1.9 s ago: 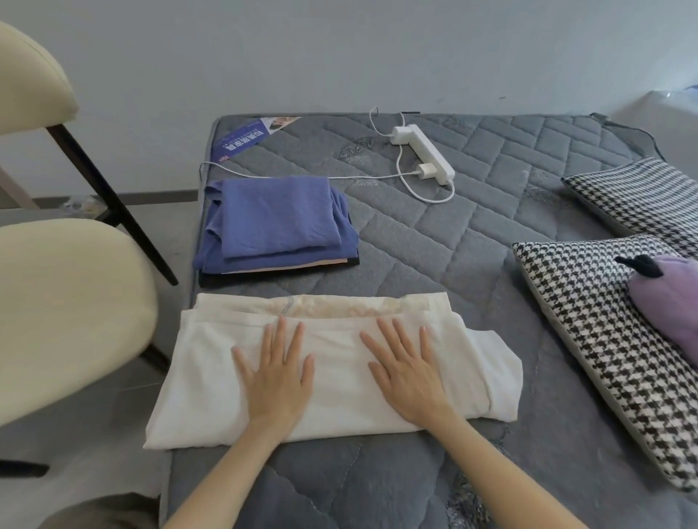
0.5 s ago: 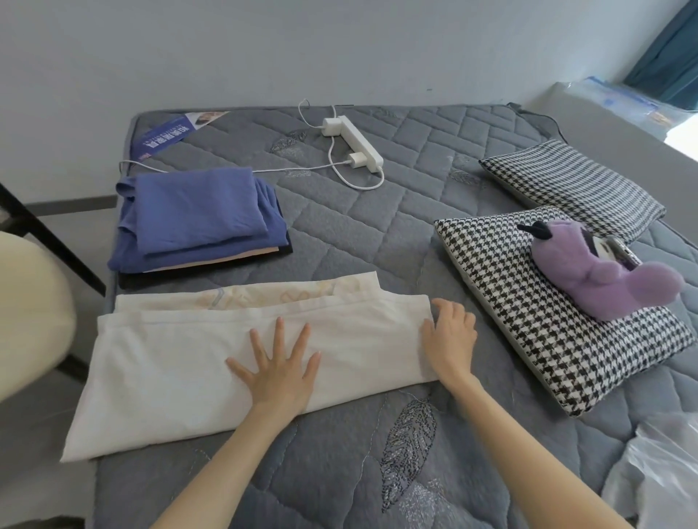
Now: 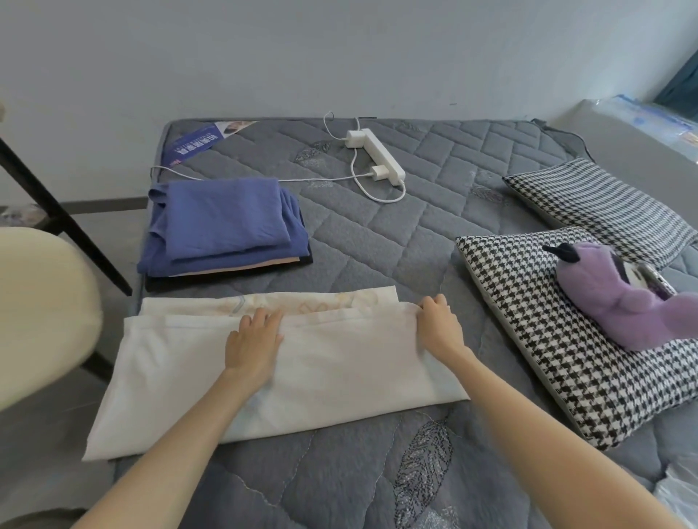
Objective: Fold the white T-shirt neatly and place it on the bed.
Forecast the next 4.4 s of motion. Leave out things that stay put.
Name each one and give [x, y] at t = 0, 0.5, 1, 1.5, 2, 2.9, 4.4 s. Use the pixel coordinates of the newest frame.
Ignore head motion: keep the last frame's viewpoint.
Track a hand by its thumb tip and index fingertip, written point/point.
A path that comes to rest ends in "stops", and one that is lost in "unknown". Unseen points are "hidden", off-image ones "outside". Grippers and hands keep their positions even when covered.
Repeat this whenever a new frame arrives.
white T-shirt: [286, 368] [284, 363] [283, 363] [289, 356] [293, 359] [270, 360] [296, 356]
left hand: [280, 329]/[279, 307] [241, 322]/[240, 310] [147, 335]/[127, 335] [106, 312]/[110, 322] [123, 343]/[119, 351] [119, 406]/[120, 400] [228, 417]/[243, 366]
right hand: [426, 311]/[423, 312] [408, 307]/[403, 282] [307, 339]/[300, 307] [226, 357]/[213, 327] [216, 354]/[214, 322] [154, 325]/[162, 308] [262, 316]/[290, 287]

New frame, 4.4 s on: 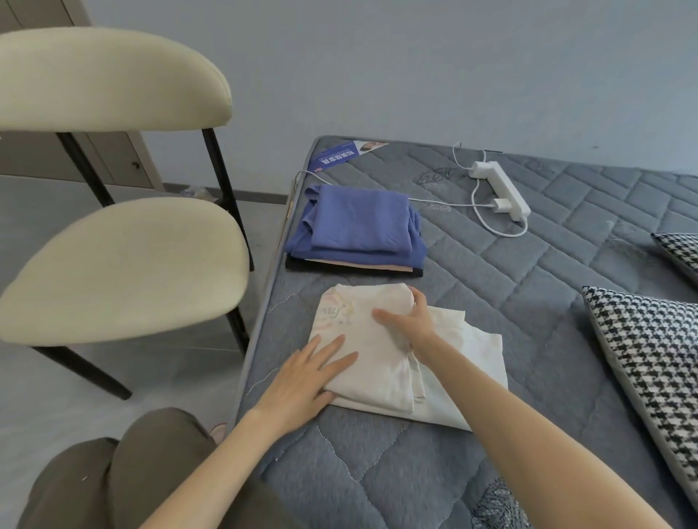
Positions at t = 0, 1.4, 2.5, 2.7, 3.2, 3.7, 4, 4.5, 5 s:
white T-shirt: [398, 354] [396, 357] [384, 360] [380, 358] [326, 346] [339, 334] [347, 334] [352, 337] [355, 345]
left hand: [332, 388]/[354, 348] [334, 393]/[340, 347] [327, 368]/[300, 361] [326, 370]/[303, 369] [256, 336]/[239, 314] [311, 345]/[305, 316] [375, 377]/[374, 352] [379, 384]/[384, 378] [340, 353]/[322, 319]
right hand: [376, 310]/[402, 292] [384, 330]/[395, 311] [338, 303]/[301, 292] [326, 305]/[305, 299] [297, 273]/[280, 264] [352, 282]/[342, 271] [400, 306]/[391, 299] [414, 314]/[400, 314] [340, 312]/[334, 288]

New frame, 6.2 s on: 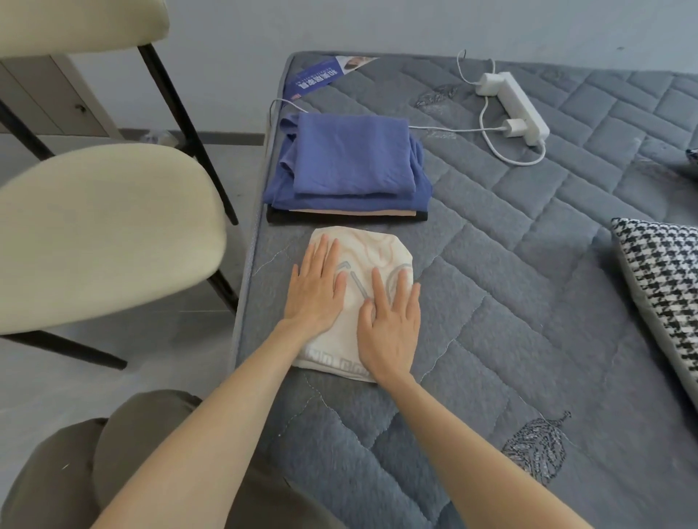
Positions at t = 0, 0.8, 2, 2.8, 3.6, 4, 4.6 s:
white T-shirt: [353, 303] [344, 322] [337, 325] [349, 134] [352, 158] [349, 161] [337, 220]
stack of folded blue, peach and black clothes: [349, 167] [349, 167] [349, 167] [349, 167] [349, 167] [338, 172] [320, 257]
left hand: [340, 270]/[332, 239] [308, 327]/[292, 327] [289, 272]/[278, 290] [278, 94]/[278, 104] [325, 122]/[293, 131] [327, 135]/[309, 141] [304, 192]/[291, 196]
right hand: [372, 299]/[380, 267] [364, 297]/[380, 278] [390, 324]/[419, 321] [435, 106]/[424, 105] [393, 127]/[418, 142] [384, 130]/[403, 141] [371, 192]/[412, 206]

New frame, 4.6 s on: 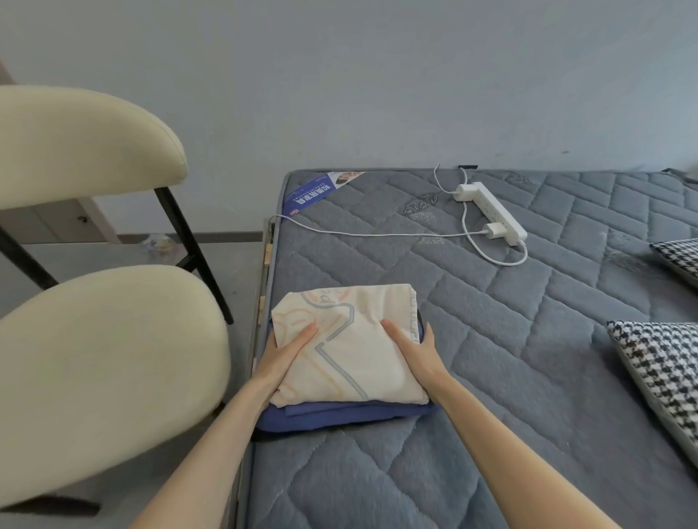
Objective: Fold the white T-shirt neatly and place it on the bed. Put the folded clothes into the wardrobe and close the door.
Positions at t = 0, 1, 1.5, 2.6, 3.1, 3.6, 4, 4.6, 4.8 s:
white T-shirt: [347, 344] outside outside hidden hidden hidden hidden hidden hidden
stack of folded blue, peach and black clothes: [344, 414] outside outside hidden hidden hidden hidden hidden hidden
left hand: [315, 323]/[298, 317] [129, 513]/[104, 440] outside unknown
right hand: [380, 320]/[416, 320] [303, 450]/[317, 396] outside unknown

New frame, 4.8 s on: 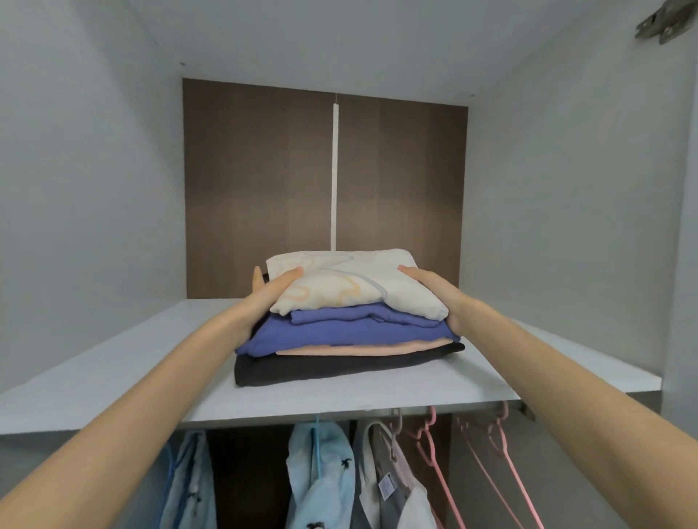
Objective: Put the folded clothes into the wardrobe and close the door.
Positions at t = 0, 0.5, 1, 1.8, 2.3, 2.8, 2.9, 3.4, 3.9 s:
white T-shirt: [351, 281] [211, 279] [192, 275] [193, 271] [182, 269] stops
stack of folded blue, peach and black clothes: [349, 341] [217, 340] [195, 340] [198, 328] [187, 319] [200, 314] [187, 316] stops
left hand: [298, 267]/[259, 267] [141, 271]/[106, 277] [121, 274]/[64, 250] [195, 295]/[170, 267] [205, 300]/[173, 269] [181, 298]/[164, 259] [170, 296]/[154, 254] outside unknown
right hand: [397, 268]/[387, 288] [261, 262]/[256, 279] [236, 298]/[234, 248] [260, 312]/[237, 266] [246, 302]/[234, 260] [255, 276]/[241, 252] [256, 278]/[243, 254] [305, 454]/[285, 393] unknown

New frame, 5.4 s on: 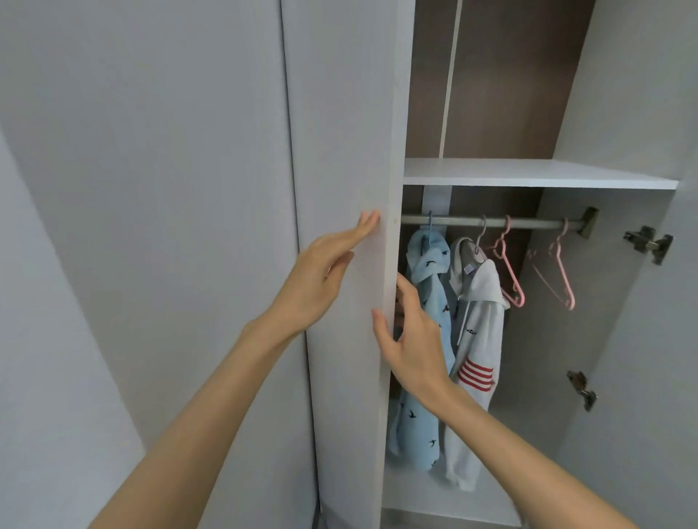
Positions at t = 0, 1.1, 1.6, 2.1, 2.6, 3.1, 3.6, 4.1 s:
plain white wardrobe door: [349, 262] [371, 217] [377, 218] [378, 241] stops
white wardrobe door with black handle: [654, 349] [654, 349] [654, 349] [654, 349] [654, 349] [654, 349] [654, 349] outside
left hand: [349, 253]/[370, 208] [424, 249]/[438, 189] [422, 245]/[435, 188] [435, 227]/[435, 201] [532, 243]/[526, 207] outside outside outside
right hand: [374, 310]/[388, 268] [464, 241]/[461, 232] [463, 237]/[456, 235] [499, 238]/[496, 224] [612, 251]/[607, 225] outside outside outside

